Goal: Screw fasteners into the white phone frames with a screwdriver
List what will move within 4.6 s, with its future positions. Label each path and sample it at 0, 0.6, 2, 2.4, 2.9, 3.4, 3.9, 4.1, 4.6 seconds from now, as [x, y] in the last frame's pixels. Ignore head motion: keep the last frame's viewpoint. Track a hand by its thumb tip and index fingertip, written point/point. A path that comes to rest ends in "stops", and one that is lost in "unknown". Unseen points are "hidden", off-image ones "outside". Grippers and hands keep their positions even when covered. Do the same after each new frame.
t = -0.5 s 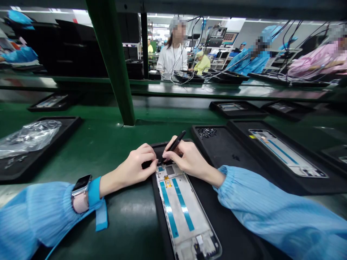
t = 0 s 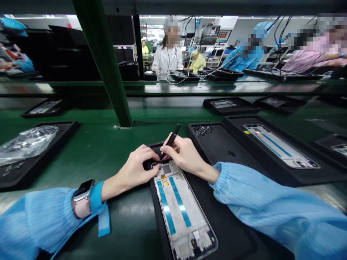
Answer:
black pen-shaped tool: [171, 140] [169, 142] [179, 132] [181, 126] [186, 147] [191, 170] [197, 194] [212, 259] [215, 120]
black tray with white phone frame: [196, 204] [196, 204] [195, 202] [196, 191] [169, 105] [159, 98] stops
black tray with white phone frame: [230, 105] [230, 105] [230, 105] [230, 105] [217, 103] [213, 104] [171, 142] [161, 189] [186, 200]
left hand: [156, 163]/[160, 162] [155, 163]/[158, 165] [175, 240]/[172, 247] [166, 223]/[159, 231] [150, 125]/[153, 124] [158, 127]/[156, 120] [141, 114]/[145, 115] [140, 127]/[143, 124] [152, 141]/[157, 140]
right hand: [161, 146]/[165, 149] [160, 149]/[163, 152] [165, 137]/[169, 140] [172, 125]/[174, 132] [207, 96]/[210, 97] [195, 110]/[197, 106] [199, 170]/[195, 165] [199, 242]/[196, 236] [210, 125]/[209, 127]

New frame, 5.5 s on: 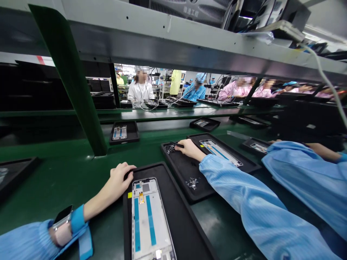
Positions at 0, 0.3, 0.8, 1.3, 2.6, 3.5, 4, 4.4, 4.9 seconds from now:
black pen-shaped tool: [179, 145] [178, 144] [179, 141] [178, 146] [150, 166] [150, 176] [151, 180] [149, 185] [147, 191]
left hand: [132, 171]/[137, 170] [133, 172]/[138, 171] [133, 173]/[138, 170] [134, 173]/[139, 170] [138, 178]/[140, 182] [137, 185]/[140, 187] [138, 187]/[139, 193] [136, 189]/[137, 193] [138, 188]/[140, 191]
right hand: [175, 148]/[176, 149] [175, 147]/[176, 149] [176, 143]/[176, 145] [175, 148]/[175, 149] [141, 173]/[143, 177] [145, 179]/[146, 183] [145, 184]/[146, 187] [149, 188]/[146, 188] [147, 190]/[146, 190]

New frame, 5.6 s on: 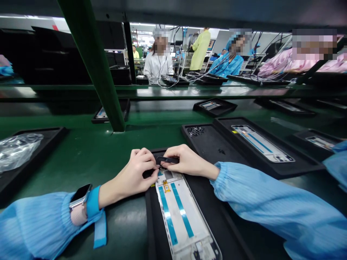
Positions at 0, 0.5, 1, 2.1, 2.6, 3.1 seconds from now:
black pen-shaped tool: [168, 160] [165, 151] [177, 148] [172, 144] [169, 150] [184, 132]
left hand: [157, 169]/[158, 173] [159, 176]/[155, 178] [153, 174]/[159, 174] [153, 173]/[159, 173] [155, 178]/[161, 178] unknown
right hand: [164, 165]/[165, 168] [164, 166]/[164, 167] [163, 154]/[164, 154] [161, 155]/[164, 156] [161, 159]/[164, 161] [171, 135]/[173, 138]

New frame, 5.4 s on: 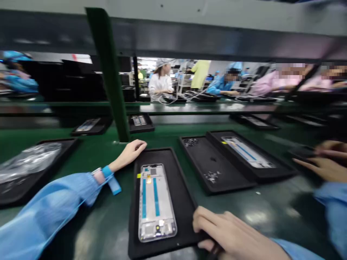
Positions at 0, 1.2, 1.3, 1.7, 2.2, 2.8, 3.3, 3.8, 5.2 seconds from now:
black pen-shaped tool: hidden [192, 140] [192, 139] [193, 140] [199, 140] [197, 142] [193, 145] [186, 161] [218, 147]
left hand: [147, 144]/[147, 144] [155, 155]/[156, 152] [155, 153]/[155, 151] [157, 153]/[156, 152] [158, 155]/[158, 154] [158, 155]/[158, 154] [165, 157]/[166, 154] [169, 170]/[166, 175] [180, 184]/[180, 188]

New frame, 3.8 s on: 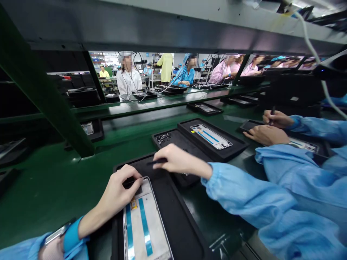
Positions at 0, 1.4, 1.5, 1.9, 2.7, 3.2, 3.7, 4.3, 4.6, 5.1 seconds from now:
black pen-shaped tool: [158, 162] [183, 141] [179, 143] [174, 158] [179, 179] [171, 171] [168, 191] [163, 191] stops
left hand: [141, 178]/[140, 183] [153, 190]/[155, 195] [155, 193]/[157, 197] [154, 193]/[156, 198] [155, 188]/[159, 195] [153, 182]/[157, 186] [151, 189]/[154, 192] [156, 197]/[155, 202] stops
right hand: [157, 165]/[157, 168] [175, 146]/[171, 144] [171, 154]/[166, 151] [160, 171]/[159, 170] [160, 191]/[161, 193] [158, 178]/[155, 181] [164, 188]/[156, 185] [166, 189]/[157, 188] stops

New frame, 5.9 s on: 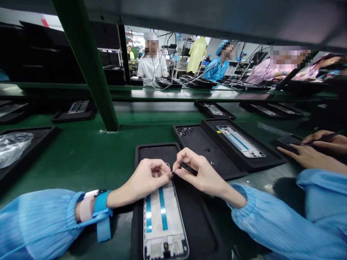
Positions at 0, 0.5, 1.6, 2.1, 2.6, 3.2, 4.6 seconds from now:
black pen-shaped tool: [188, 168] [186, 178] [185, 176] [167, 157] [162, 166] [162, 167] [160, 155]
left hand: [172, 177]/[170, 179] [171, 170]/[168, 174] [167, 172]/[170, 176] [144, 166]/[152, 153] [146, 170]/[154, 162] [148, 169]/[152, 168] [152, 176]/[149, 179]
right hand: [176, 170]/[180, 166] [174, 172]/[170, 171] [175, 172]/[172, 172] [158, 159]/[158, 163] [160, 168]/[160, 171] stops

